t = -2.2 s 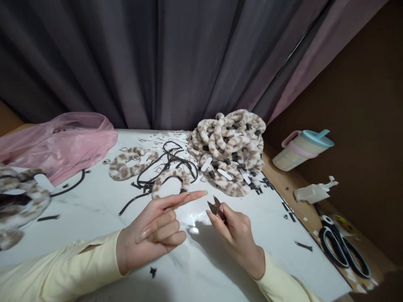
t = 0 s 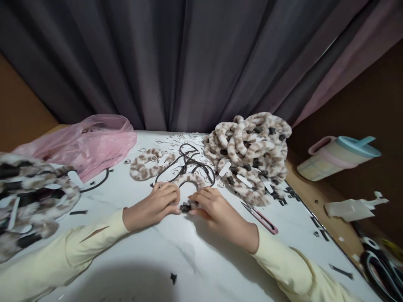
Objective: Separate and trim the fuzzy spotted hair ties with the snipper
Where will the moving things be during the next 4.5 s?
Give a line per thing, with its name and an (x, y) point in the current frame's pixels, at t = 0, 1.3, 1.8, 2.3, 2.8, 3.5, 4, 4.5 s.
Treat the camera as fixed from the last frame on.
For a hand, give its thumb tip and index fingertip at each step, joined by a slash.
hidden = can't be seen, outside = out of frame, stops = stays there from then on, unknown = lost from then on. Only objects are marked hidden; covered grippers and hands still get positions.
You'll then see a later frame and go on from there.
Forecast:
fuzzy spotted hair tie with black wrap: (188, 192) (190, 227) (195, 222) (199, 218) (199, 220) (197, 228) (250, 134) (251, 133)
left hand: (181, 206)/(178, 207) (185, 212)/(194, 203) (173, 223)/(189, 216) (179, 219)/(195, 208) (179, 214)/(198, 210) (182, 177)/(182, 172) (178, 177)/(165, 191) (192, 181)/(210, 163)
right hand: (195, 209)/(189, 205) (197, 214)/(193, 205) (194, 222)/(197, 226) (206, 212)/(206, 223) (214, 217)/(201, 227) (204, 189)/(213, 208) (268, 125)/(266, 131) (206, 225)/(187, 209)

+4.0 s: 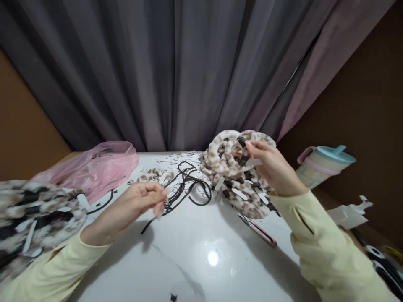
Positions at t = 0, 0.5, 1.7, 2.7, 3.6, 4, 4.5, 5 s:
left hand: (172, 192)/(162, 205) (181, 194)/(197, 179) (178, 187)/(212, 213) (170, 178)/(209, 201) (174, 181)/(215, 211) (183, 189)/(217, 203) (188, 198)/(210, 199) (187, 205)/(207, 197)
right hand: (243, 145)/(244, 149) (193, 229)/(179, 218) (210, 221)/(201, 211) (217, 208)/(199, 202) (202, 215)/(196, 212) (205, 200)/(200, 210) (206, 207)/(193, 203) (203, 208)/(202, 224)

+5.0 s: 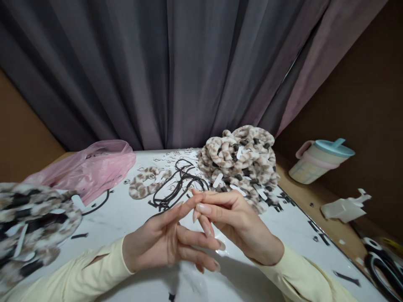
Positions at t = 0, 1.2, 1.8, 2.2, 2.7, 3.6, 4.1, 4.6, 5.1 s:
left hand: (183, 203)/(203, 195) (184, 205)/(203, 202) (183, 207)/(204, 207) (183, 206)/(202, 204) (183, 207)/(203, 202) (182, 207)/(201, 205) (173, 195)/(202, 189) (159, 186)/(191, 191) (163, 188)/(188, 192)
right hand: (199, 206)/(198, 223) (198, 207)/(202, 230) (198, 208)/(205, 234) (199, 209)/(206, 236) (199, 209)/(205, 235) (197, 206)/(202, 233) (206, 203)/(192, 199) (211, 213)/(196, 202) (213, 220)/(197, 201)

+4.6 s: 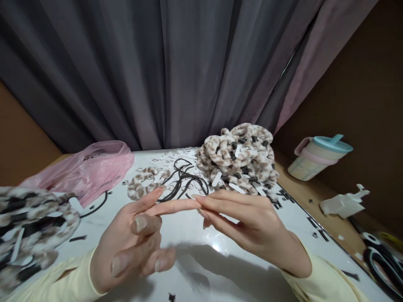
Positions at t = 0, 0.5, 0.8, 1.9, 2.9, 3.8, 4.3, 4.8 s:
left hand: (156, 186)/(188, 191) (160, 188)/(185, 192) (160, 188)/(179, 186) (187, 208)/(194, 222) (178, 252)/(188, 237) (167, 231)/(189, 239) (167, 234)/(189, 247) (167, 230)/(193, 242)
right hand: (208, 213)/(193, 202) (210, 220)/(194, 201) (207, 219)/(192, 201) (193, 218)/(185, 214) (203, 241)/(180, 239) (212, 237)/(202, 256) (209, 247)/(191, 262) (213, 240)/(200, 258)

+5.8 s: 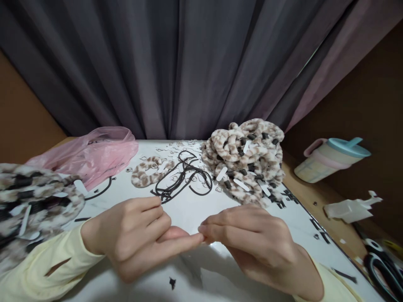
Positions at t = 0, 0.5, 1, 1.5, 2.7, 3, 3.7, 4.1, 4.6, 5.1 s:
left hand: (172, 221)/(196, 230) (178, 228)/(200, 238) (182, 238)/(199, 242) (178, 235)/(199, 243) (180, 258)/(203, 261) (176, 249)/(202, 255) (177, 250)/(202, 248) (191, 221)/(183, 226) (194, 229)/(188, 238) (197, 235)/(188, 235)
right hand: (224, 230)/(201, 244) (221, 239)/(207, 253) (209, 232)/(198, 250) (209, 230)/(198, 247) (226, 251)/(209, 282) (227, 255)/(203, 265) (207, 234)/(200, 245) (205, 218)/(209, 227) (206, 209)/(201, 227) (201, 220)/(202, 226)

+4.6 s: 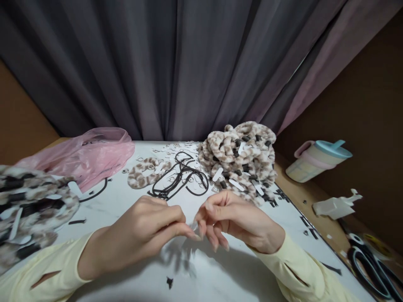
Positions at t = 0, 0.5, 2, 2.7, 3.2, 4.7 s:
right hand: (203, 206)/(198, 224) (198, 217)/(200, 223) (203, 197)/(196, 230) (205, 199)/(190, 236) (202, 203)/(189, 242) (212, 245)/(194, 231)

